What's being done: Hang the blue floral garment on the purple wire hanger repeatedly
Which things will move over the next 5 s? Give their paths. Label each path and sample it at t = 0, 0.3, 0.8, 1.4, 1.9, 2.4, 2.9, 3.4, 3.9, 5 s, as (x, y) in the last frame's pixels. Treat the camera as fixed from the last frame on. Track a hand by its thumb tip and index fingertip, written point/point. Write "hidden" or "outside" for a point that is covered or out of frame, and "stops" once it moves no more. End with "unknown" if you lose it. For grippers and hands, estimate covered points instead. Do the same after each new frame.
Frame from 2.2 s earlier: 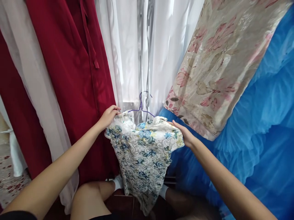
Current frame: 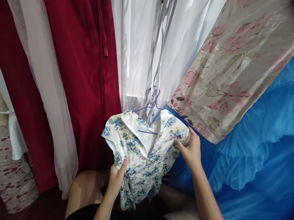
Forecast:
blue floral garment: (143, 152) (146, 149) (152, 154) (154, 148) (152, 150) (153, 154) (152, 147) (148, 157) (156, 195) (158, 161)
left hand: (128, 159)/(127, 155) (135, 165)/(135, 160) (142, 172)/(142, 166) (158, 169)/(165, 170) (157, 110)/(157, 111) (158, 123)/(166, 120) (134, 102)/(132, 100) (123, 132)/(119, 132) (169, 160)/(169, 161) (143, 159)/(140, 158)
right hand: (177, 142)/(188, 130) (155, 166)/(151, 171) (157, 167)/(155, 178) (155, 172)/(158, 170) (154, 176)/(157, 183) (164, 134)/(159, 138) (156, 132)/(158, 139) (170, 150)/(169, 157) (164, 171)/(157, 173) (173, 118)/(172, 121)

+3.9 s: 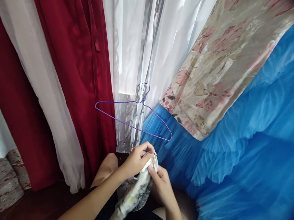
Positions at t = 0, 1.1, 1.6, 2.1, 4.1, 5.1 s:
blue floral garment: (139, 189) (143, 157) (131, 146) (136, 147) (127, 153) (139, 150)
left hand: (154, 157)/(154, 157) (128, 155)/(126, 155) (97, 109)/(101, 111) (121, 103)/(122, 109) (111, 158)/(125, 155) (139, 178)/(141, 182)
right hand: (149, 167)/(143, 169) (160, 116)/(160, 119) (161, 116)/(159, 116) unknown

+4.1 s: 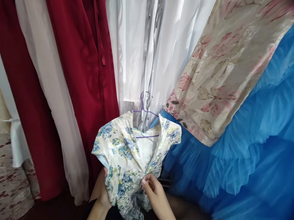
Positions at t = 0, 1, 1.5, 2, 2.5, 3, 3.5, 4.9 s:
blue floral garment: (134, 160) (146, 157) (146, 159) (143, 155) (139, 161) (142, 156) (139, 143) (165, 175)
left hand: (119, 166)/(132, 162) (148, 187)/(150, 191) (147, 160)/(153, 159) (143, 112)/(145, 111) (143, 122)/(148, 122) (141, 121)/(141, 122) (108, 108)/(109, 107) (145, 176)/(145, 176)
right hand: (144, 180)/(144, 183) (149, 188)/(151, 197) (151, 190)/(153, 200) (147, 197)/(151, 206) (145, 125)/(141, 130) (143, 122)/(143, 126) (142, 139)/(144, 143) (181, 139)/(187, 142)

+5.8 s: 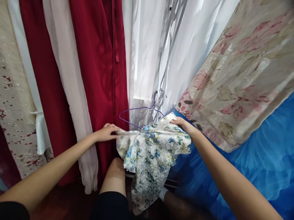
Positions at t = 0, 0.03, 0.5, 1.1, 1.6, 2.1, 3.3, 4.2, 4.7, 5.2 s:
blue floral garment: (152, 156) (151, 155) (150, 152) (156, 151) (105, 180) (161, 168) (150, 156) (158, 153) (159, 153) (160, 156)
purple wire hanger: (149, 114) (149, 114) (149, 114) (150, 102) (109, 129) (179, 117) (167, 118) stops
left hand: (119, 136)/(121, 133) (118, 132)/(121, 130) (132, 106)/(131, 100) (133, 110)/(132, 111) (133, 111)/(131, 132) (139, 135)/(151, 143) (150, 195)/(151, 182) (161, 172)/(161, 177) (163, 117)/(161, 118) (160, 126)/(162, 129)
right hand: (170, 123)/(169, 123) (170, 123)/(169, 123) (174, 121)/(168, 122) (194, 110)/(188, 111) (161, 150)/(156, 134) (210, 145)/(206, 149) (158, 175)/(161, 185) (167, 186)/(173, 200) (171, 189)/(177, 202) (166, 124)/(163, 130)

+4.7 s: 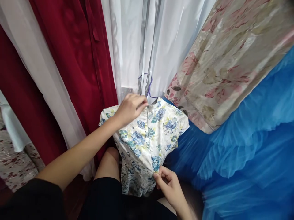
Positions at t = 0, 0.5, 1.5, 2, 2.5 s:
blue floral garment: (143, 141) (142, 144) (149, 153) (140, 178) (152, 166)
left hand: (146, 105)/(145, 106) (142, 114)/(144, 116) (124, 133)/(120, 135) (151, 152)/(150, 147) unknown
right hand: (155, 172)/(160, 183) (148, 111)/(147, 118) (168, 152)/(169, 160) (154, 153)/(149, 150) (173, 136)/(170, 136)

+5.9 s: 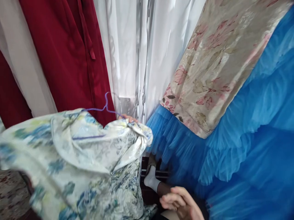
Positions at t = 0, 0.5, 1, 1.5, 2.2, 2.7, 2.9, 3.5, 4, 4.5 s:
blue floral garment: hidden hidden (132, 158) (134, 154) (140, 147) (142, 146) (140, 148) (138, 154) (137, 151) (134, 139)

